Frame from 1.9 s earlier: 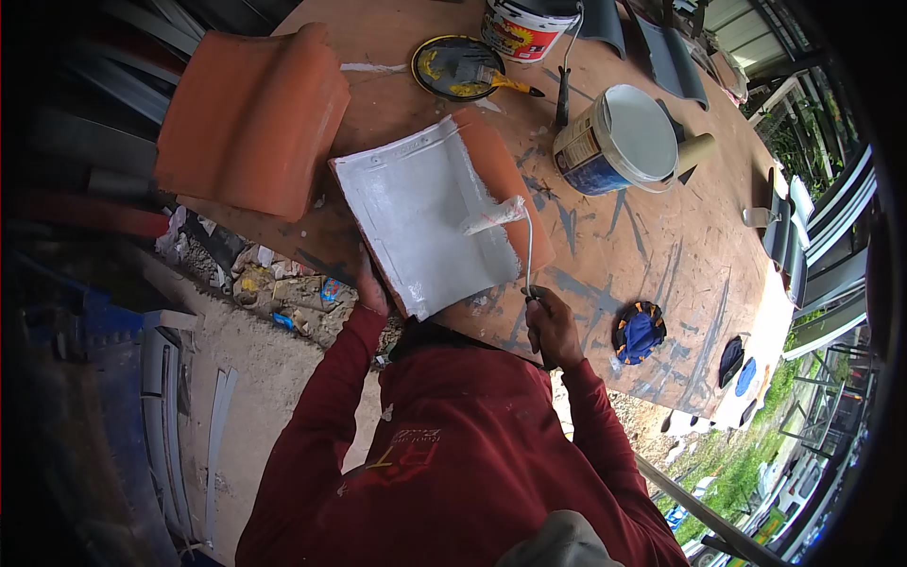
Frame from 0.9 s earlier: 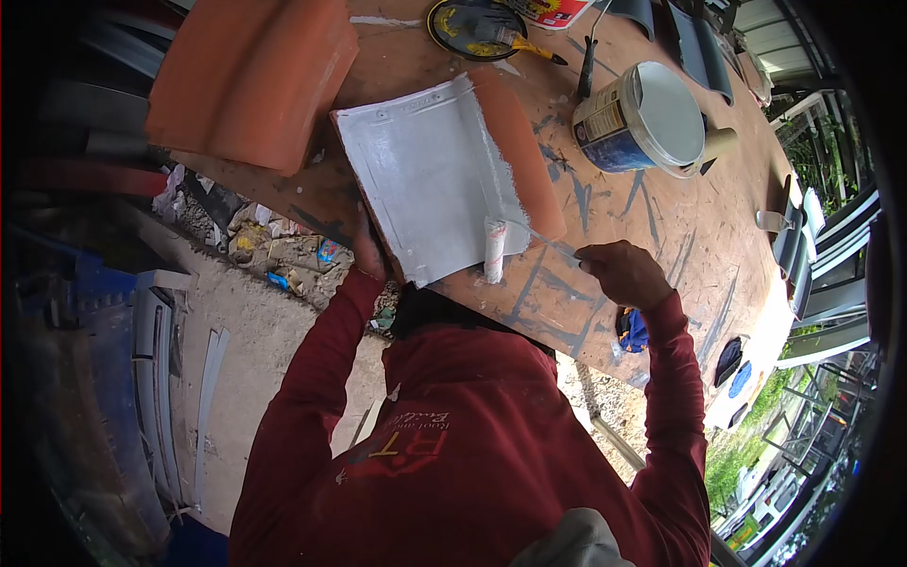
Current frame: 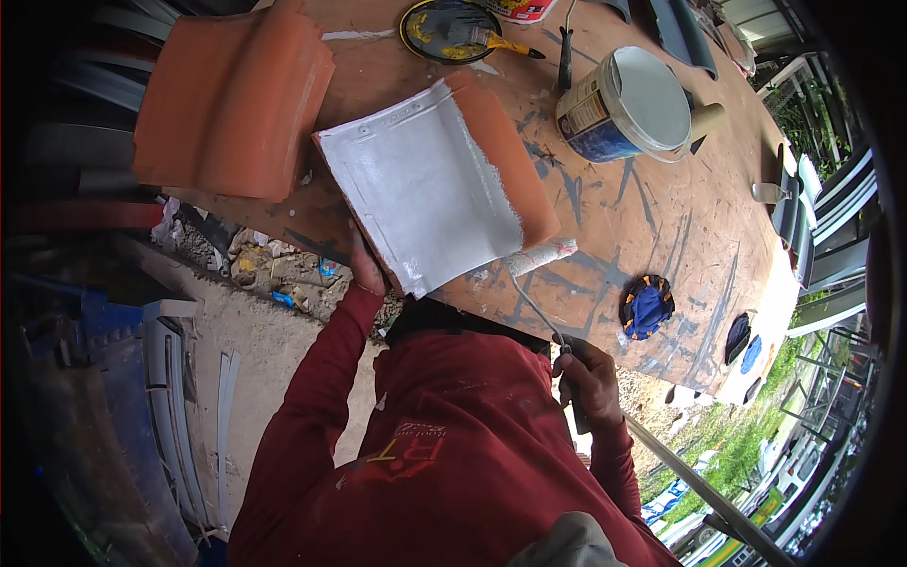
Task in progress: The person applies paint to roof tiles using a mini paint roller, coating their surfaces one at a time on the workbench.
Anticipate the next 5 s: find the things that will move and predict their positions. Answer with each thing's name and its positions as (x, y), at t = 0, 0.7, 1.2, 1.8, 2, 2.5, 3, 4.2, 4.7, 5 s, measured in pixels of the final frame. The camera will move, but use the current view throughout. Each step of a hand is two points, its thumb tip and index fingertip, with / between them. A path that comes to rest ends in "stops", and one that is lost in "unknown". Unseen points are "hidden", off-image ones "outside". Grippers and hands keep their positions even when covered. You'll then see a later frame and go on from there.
mini paint roller: (533, 302) (533, 290) (470, 137) (466, 125) (510, 214) (468, 130) (532, 258) (509, 174) (580, 277) (544, 171)
right hand: (567, 357)/(556, 346) (562, 343)/(557, 324) (489, 175)/(485, 169) (482, 174)/(484, 163) (529, 276)/(531, 258) (482, 175)/(484, 160) (559, 311)/(559, 290) (535, 251)/(527, 220) (594, 346)/(591, 319) (568, 235)/(561, 206)

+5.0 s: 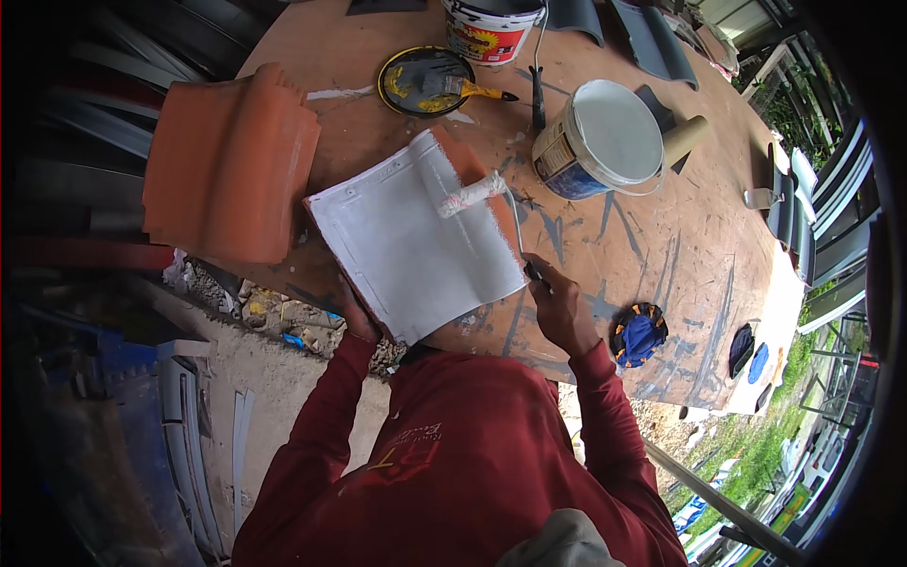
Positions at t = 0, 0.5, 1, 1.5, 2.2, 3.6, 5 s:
mini paint roller: (512, 224) (480, 174) (522, 232) (566, 302) (505, 172) (562, 250) (567, 265)
left hand: (340, 274)/(362, 257) (341, 277)/(363, 257) (343, 276)/(362, 260) (337, 269)/(355, 253) (333, 270)/(350, 258) (330, 272)/(340, 270) (334, 270)/(342, 270)
right hand: (538, 283)/(530, 255) (505, 223)/(494, 197) (548, 297)/(540, 267) (590, 366)/(585, 341) (537, 232)/(527, 205) (602, 309)/(590, 283) (614, 317)/(596, 297)

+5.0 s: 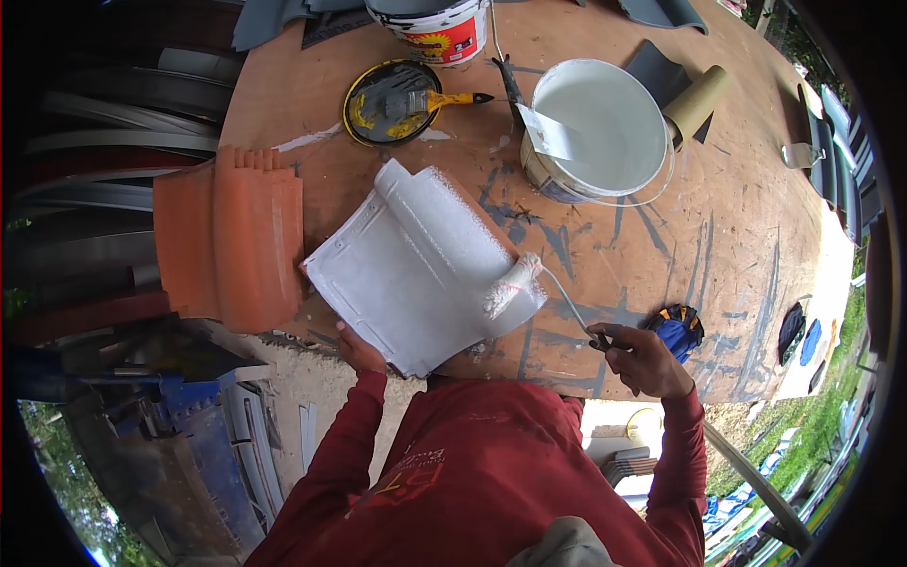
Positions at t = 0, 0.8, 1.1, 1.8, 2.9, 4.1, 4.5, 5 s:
mini paint roller: (560, 299) (463, 185) (528, 246) (529, 245) (541, 258) (581, 322) (524, 238) (554, 285)
right hand: (614, 356)/(596, 331) (525, 242)/(507, 219) (592, 298)/(570, 277) (592, 292)/(570, 272) (595, 311)/(574, 289) (609, 386)/(602, 360) (567, 304)/(556, 274) (593, 353)/(584, 322)

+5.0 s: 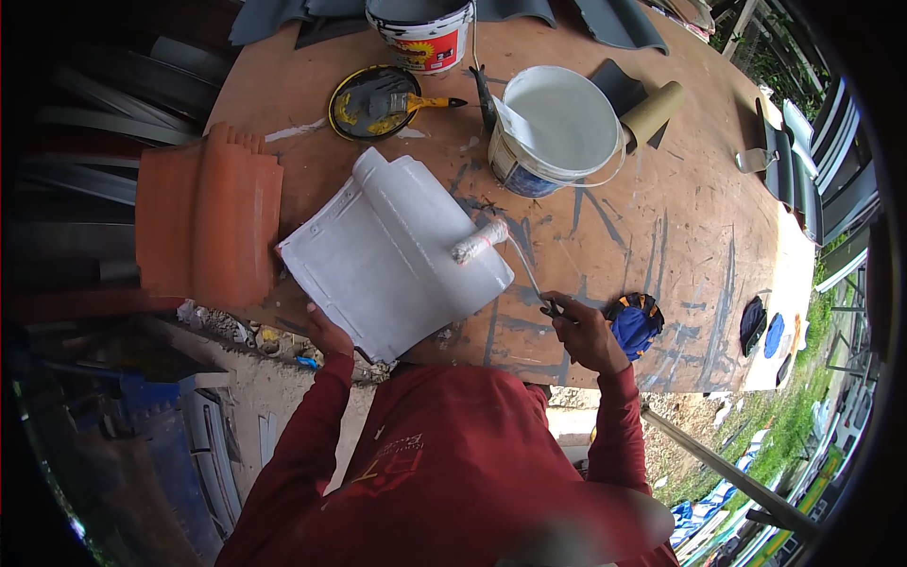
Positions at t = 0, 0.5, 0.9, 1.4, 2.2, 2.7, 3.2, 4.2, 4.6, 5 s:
mini paint roller: (519, 261) (550, 319) (536, 315) (522, 336) (522, 346) (421, 362) (399, 347) (483, 302) (406, 323) (493, 280)
left hand: (307, 304)/(325, 297) (306, 305)/(323, 302) (308, 303)/(326, 297) (309, 302)/(324, 295) (331, 333)/(351, 332) (276, 322)/(332, 313) (260, 319)/(332, 313) (218, 310)/(303, 289) (214, 311)/(300, 290) (212, 305)/(295, 286)
right hand: (559, 323)/(549, 295) (576, 377)/(568, 355) (559, 376)/(553, 352) (538, 399)/(537, 372) (548, 410)/(546, 390) (494, 393)/(483, 374) (482, 365)/(470, 351) (555, 336)/(547, 318) (498, 346)/(484, 328) (571, 315)/(563, 296)

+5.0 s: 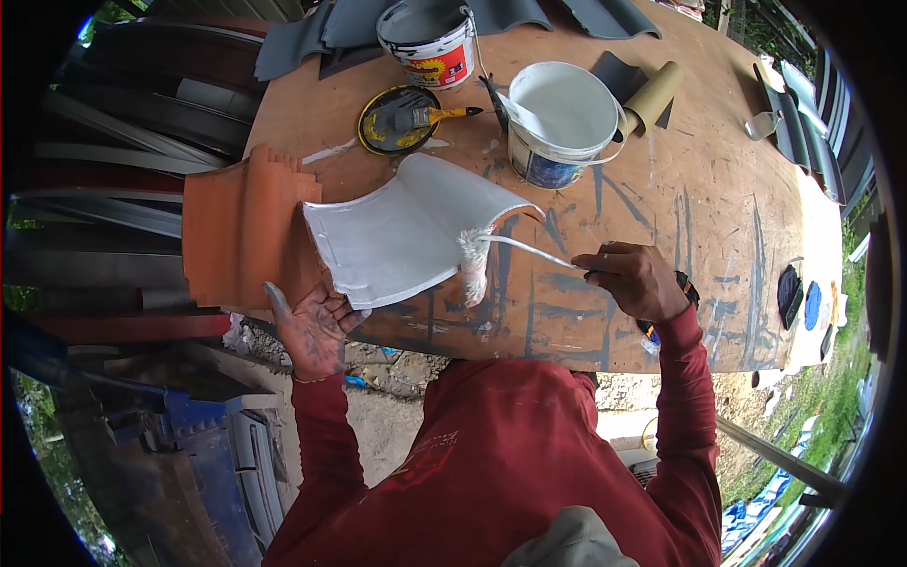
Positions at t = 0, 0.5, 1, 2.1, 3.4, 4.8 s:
mini paint roller: (519, 251) (565, 224) (583, 228) (549, 218) (518, 204) (572, 234)
white-painted roof tile: (412, 228) (417, 228) (426, 233) (425, 229) (422, 227) (419, 253)
left hand: (261, 287)/(338, 271) (262, 292)/(341, 274) (271, 303)/(342, 290) (266, 288)/(337, 273) (254, 274)/(326, 266) (397, 352)/(405, 340)
right hand: (596, 276)/(585, 258) (633, 252)/(621, 234) (637, 265)/(628, 251) (604, 265)/(596, 249) (582, 257)/(573, 237) (592, 298)/(577, 287)

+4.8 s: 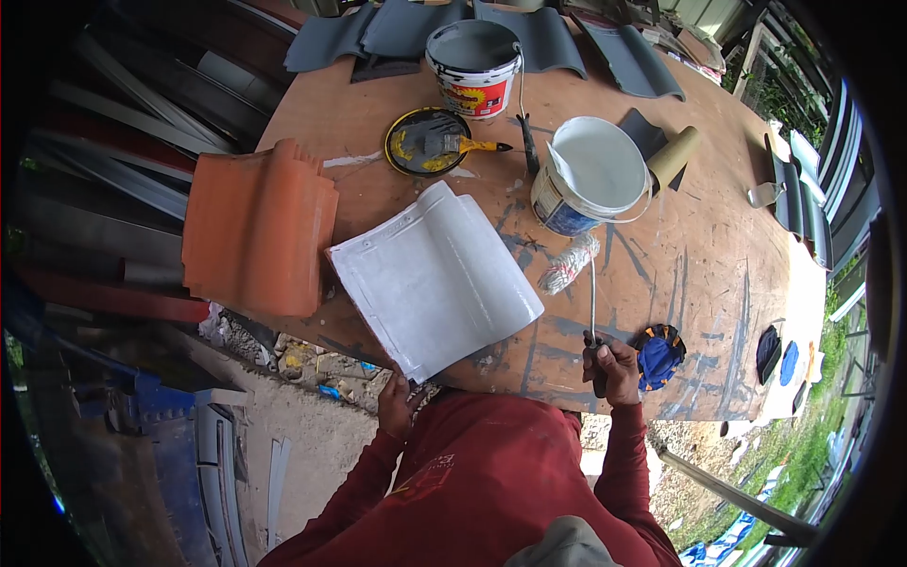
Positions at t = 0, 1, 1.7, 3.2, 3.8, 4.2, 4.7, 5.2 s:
mini paint roller: (591, 286) (612, 154) (597, 148) (665, 227) (620, 233) (627, 238) (666, 217) (731, 339)
white-painted roof tile: (434, 281) (419, 277) (420, 273) (428, 254) stops
unpainted terracotta roof tile: (258, 230) (258, 230) (258, 230) (253, 230) (246, 235) (211, 247) (269, 401) (628, 401)
left hand: (400, 376)/(408, 365) (335, 339)/(346, 329) (330, 294)/(345, 294) (204, 200)/(189, 203) (182, 205)/(179, 221) (142, 238)/(148, 251) (123, 359)/(102, 351) (598, 397)/(548, 405)
right hand: (602, 347)/(587, 335) (634, 136)/(633, 136) (614, 113)/(612, 112) (654, 299)/(664, 278) (607, 294)/(622, 272) (619, 295)/(634, 274) (652, 279)/(646, 265) (729, 384)/(719, 372)

